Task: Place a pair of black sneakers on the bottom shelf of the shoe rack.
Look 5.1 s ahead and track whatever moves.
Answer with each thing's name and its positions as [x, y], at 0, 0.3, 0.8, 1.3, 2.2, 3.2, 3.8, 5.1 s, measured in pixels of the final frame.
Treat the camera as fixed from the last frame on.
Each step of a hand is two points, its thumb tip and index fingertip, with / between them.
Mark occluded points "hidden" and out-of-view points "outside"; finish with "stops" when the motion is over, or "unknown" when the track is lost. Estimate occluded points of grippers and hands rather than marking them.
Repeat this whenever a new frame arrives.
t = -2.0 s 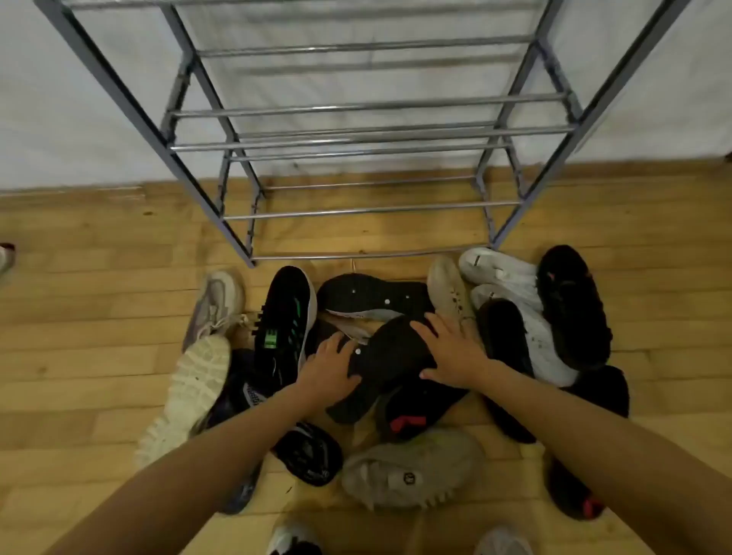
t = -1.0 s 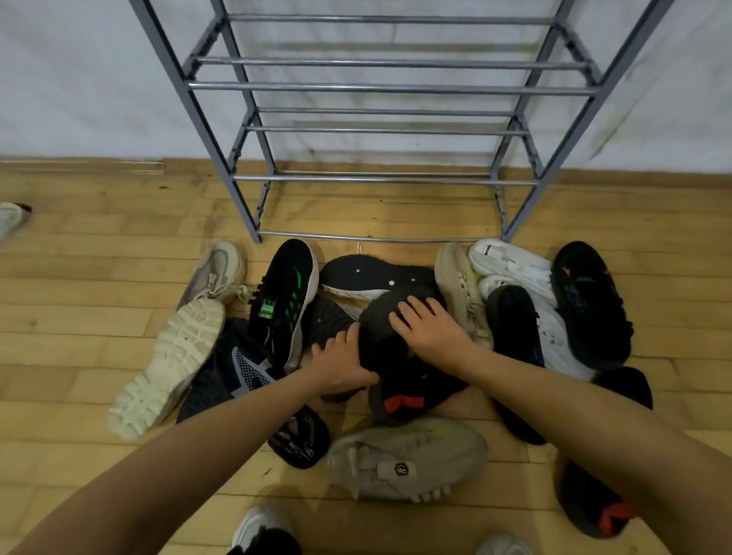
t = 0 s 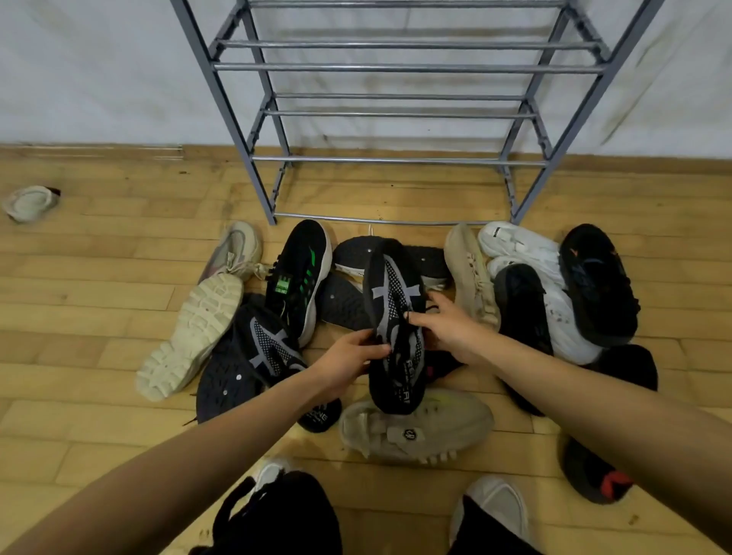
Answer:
black sneaker with gray pattern: [395, 326] [373, 325] [395, 309] [397, 315] [429, 278] [422, 278] [421, 247] [349, 173]
black sneaker with gray pattern: [280, 360] [280, 360] [286, 367] [283, 364] [345, 286] [344, 284] [344, 248] [308, 172]
left hand: [389, 350]/[395, 336] [368, 340]/[369, 333] [283, 350]/[256, 336] [294, 376]/[254, 367] [340, 287]/[324, 264] [355, 330]/[325, 306] [348, 289]/[321, 269] [310, 196]/[298, 184]
right hand: [404, 316]/[412, 294] [382, 303]/[382, 279] [399, 280]/[410, 247] [396, 285]/[417, 262] [443, 280]/[447, 266] [410, 335]/[450, 279] [412, 276]/[440, 237] [338, 199]/[367, 179]

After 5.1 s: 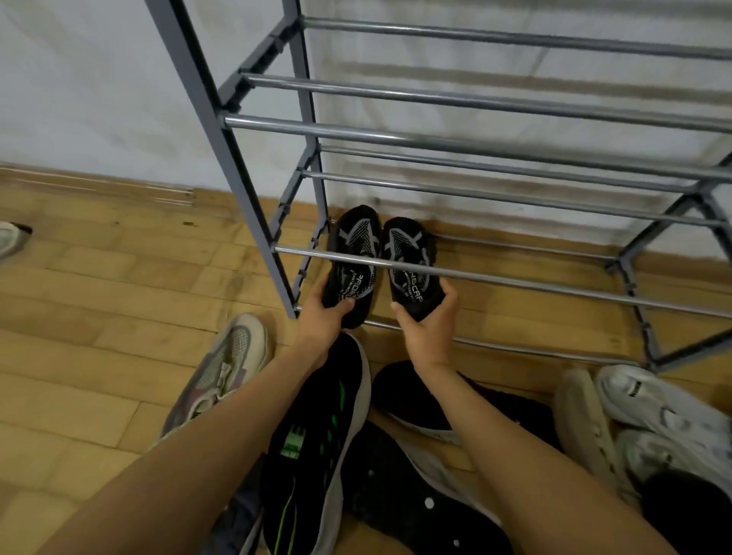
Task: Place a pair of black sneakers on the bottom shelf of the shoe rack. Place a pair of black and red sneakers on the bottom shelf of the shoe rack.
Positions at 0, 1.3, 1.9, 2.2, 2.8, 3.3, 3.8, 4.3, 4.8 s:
beige sneaker: [591, 433] [591, 433] [591, 433] [591, 433] [591, 433] [591, 433] [591, 433] [591, 433] [599, 480]
left hand: [352, 297]/[335, 273] [342, 310]/[307, 284] [343, 309]/[307, 283] [341, 310]/[307, 284] [342, 338]/[331, 311] [415, 404]/[406, 371] outside/[456, 523] outside outside
right hand: [392, 305]/[436, 279] [374, 315]/[426, 294] [370, 311]/[409, 287] [374, 315]/[407, 289] [386, 349]/[411, 308] [493, 447]/[494, 376] outside/[570, 527] outside outside

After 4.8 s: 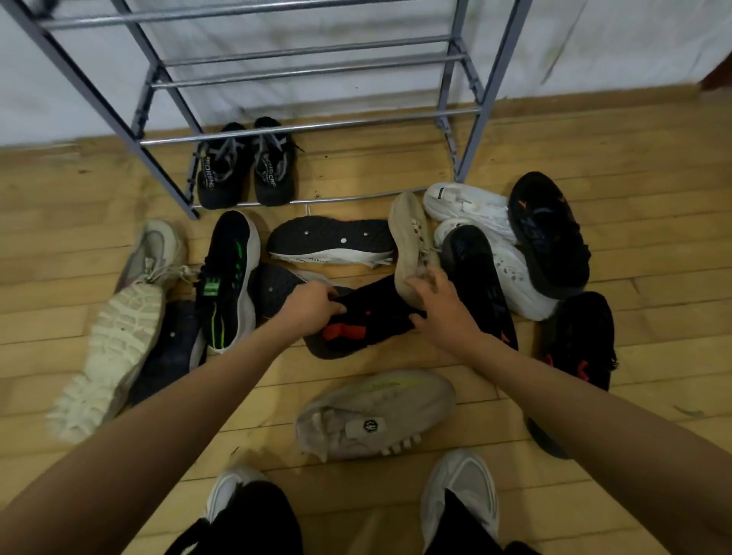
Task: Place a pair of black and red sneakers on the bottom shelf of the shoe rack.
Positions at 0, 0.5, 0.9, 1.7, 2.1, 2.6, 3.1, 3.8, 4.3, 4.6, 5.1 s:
black and red sneaker: [364, 317] [329, 301] [304, 266] [413, 247] [462, 259] [517, 268] [502, 305] [389, 276] [289, 277] [273, 271] [311, 273]
black and red sneaker: [575, 360] [575, 360] [575, 360] [575, 360] [575, 360] [592, 373] [588, 372] [499, 280] [351, 252] [339, 250] [336, 225]
left hand: [346, 306]/[340, 302] [300, 292]/[301, 288] [261, 279]/[262, 269] [399, 282]/[389, 239] [441, 279]/[450, 239] [488, 285]/[495, 245] [475, 318]/[485, 282] [365, 295]/[369, 274] [276, 308]/[277, 281] [256, 307]/[258, 276] [316, 299]/[306, 280]
right hand: [413, 316]/[408, 278] [386, 285]/[387, 265] [401, 304]/[400, 274] [439, 245]/[451, 223] [495, 256]/[497, 250] [547, 329]/[592, 280] [535, 363]/[603, 340] [452, 295]/[498, 251] [329, 274]/[358, 221] [322, 271]/[349, 224] [319, 251]/[353, 211]

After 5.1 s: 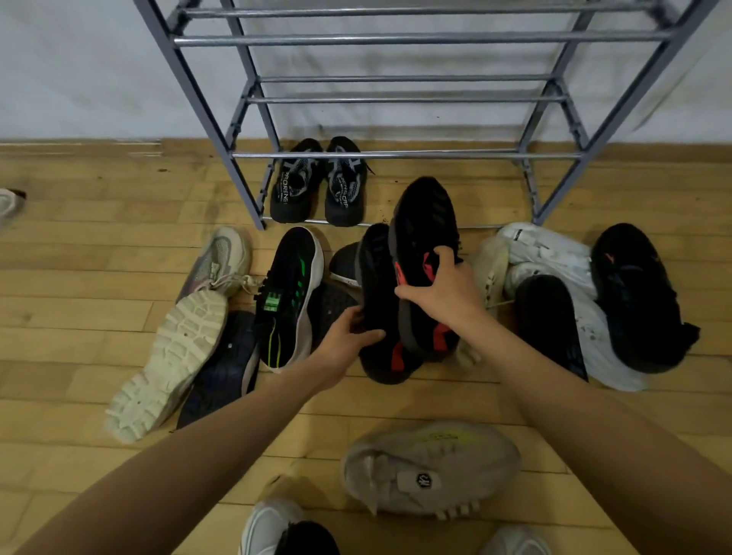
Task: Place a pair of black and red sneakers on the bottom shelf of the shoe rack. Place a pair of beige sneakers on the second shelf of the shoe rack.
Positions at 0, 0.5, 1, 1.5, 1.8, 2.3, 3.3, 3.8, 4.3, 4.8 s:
black and red sneaker: [381, 307] [389, 360] [382, 305] [383, 304] [405, 288] [487, 203] [479, 170] [481, 172] [485, 181] [485, 181]
black and red sneaker: [426, 266] [388, 291] [310, 289] [317, 301] [315, 292] [415, 221] [433, 182] stops
beige sneaker: [487, 280] [487, 280] [487, 280] [487, 280] [487, 280] [487, 280] [487, 280] [487, 280] [487, 280] [477, 296]
left hand: [382, 334]/[371, 311] [382, 327]/[375, 302] [296, 325]/[291, 292] [314, 345]/[289, 296] [307, 339]/[286, 290] [400, 256]/[389, 222] [421, 214]/[416, 195] [420, 216]/[405, 198] [412, 256]/[413, 233] [389, 354]/[393, 312]
right hand: [394, 286]/[431, 246] [377, 276]/[394, 270] [353, 331]/[396, 288] [371, 356]/[408, 298] [397, 342]/[430, 295] [464, 247]/[499, 221] [455, 217]/[484, 196] [463, 221]/[480, 201] [467, 254]/[479, 228] [445, 330]/[472, 296]

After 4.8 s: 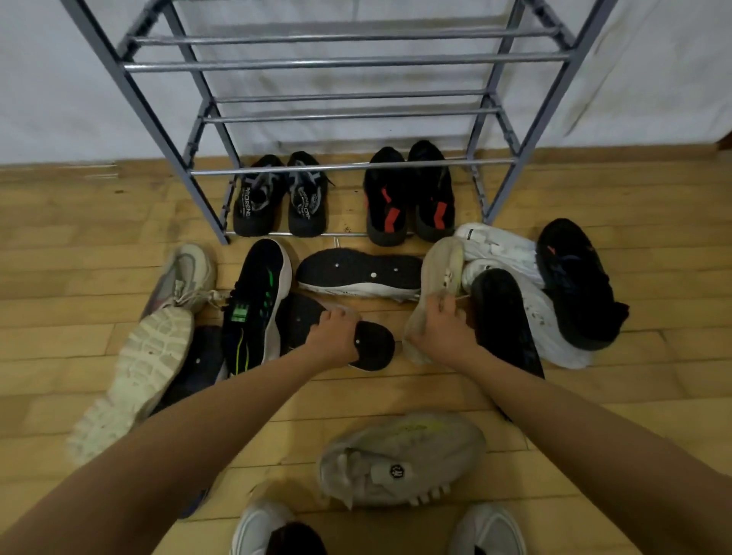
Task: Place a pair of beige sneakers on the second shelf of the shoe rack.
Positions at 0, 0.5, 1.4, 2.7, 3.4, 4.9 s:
beige sneaker: [436, 292] [437, 294] [378, 312] [384, 286] [464, 259] [428, 270]
beige sneaker: [401, 460] [401, 460] [401, 460] [425, 340] [422, 354] [357, 305]
left hand: [356, 354]/[359, 314] [361, 368]/[363, 314] [362, 328]/[359, 307] [370, 299]/[364, 284] [436, 279]/[437, 261] [340, 305]/[324, 295]
right hand: [408, 326]/[431, 293] [406, 335]/[457, 298] [397, 379]/[407, 337] [410, 266]/[412, 268] [438, 293]/[475, 245] [418, 308]/[441, 259]

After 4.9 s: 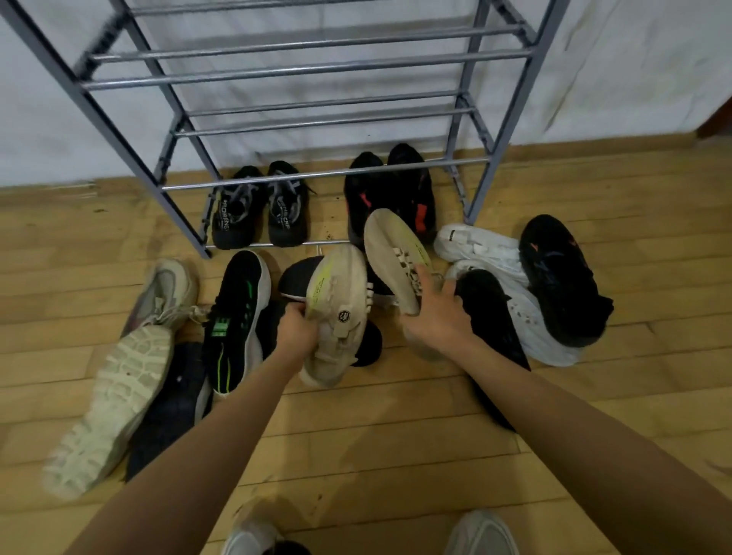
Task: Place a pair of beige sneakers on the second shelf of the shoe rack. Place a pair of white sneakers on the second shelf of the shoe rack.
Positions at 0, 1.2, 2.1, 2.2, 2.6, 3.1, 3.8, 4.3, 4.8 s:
beige sneaker: [405, 275] [329, 178] [247, 115] [247, 117] [243, 117] [244, 124] [253, 136] stops
beige sneaker: [336, 314] [250, 196] [187, 115] [187, 118] [183, 126] [189, 133] [193, 142] stops
white sneaker with black sole: [280, 330] [280, 330] [280, 330] [280, 330] [280, 330] [280, 330] [280, 330] [280, 330] [306, 332]
left hand: [321, 314]/[305, 305] [282, 250]/[230, 210] [211, 145]/[177, 135] [211, 145]/[180, 139] [208, 165]/[200, 148] [214, 176]/[205, 163] [248, 267]/[246, 240] [271, 347]/[247, 316] [289, 356]/[249, 324]
right hand: [399, 314]/[420, 262] [318, 215]/[346, 164] [236, 135]/[265, 122] [235, 137]/[265, 117] [238, 167]/[253, 138] [234, 174]/[253, 152] [299, 254]/[301, 217] [339, 361]/[333, 307] [348, 345]/[338, 309]

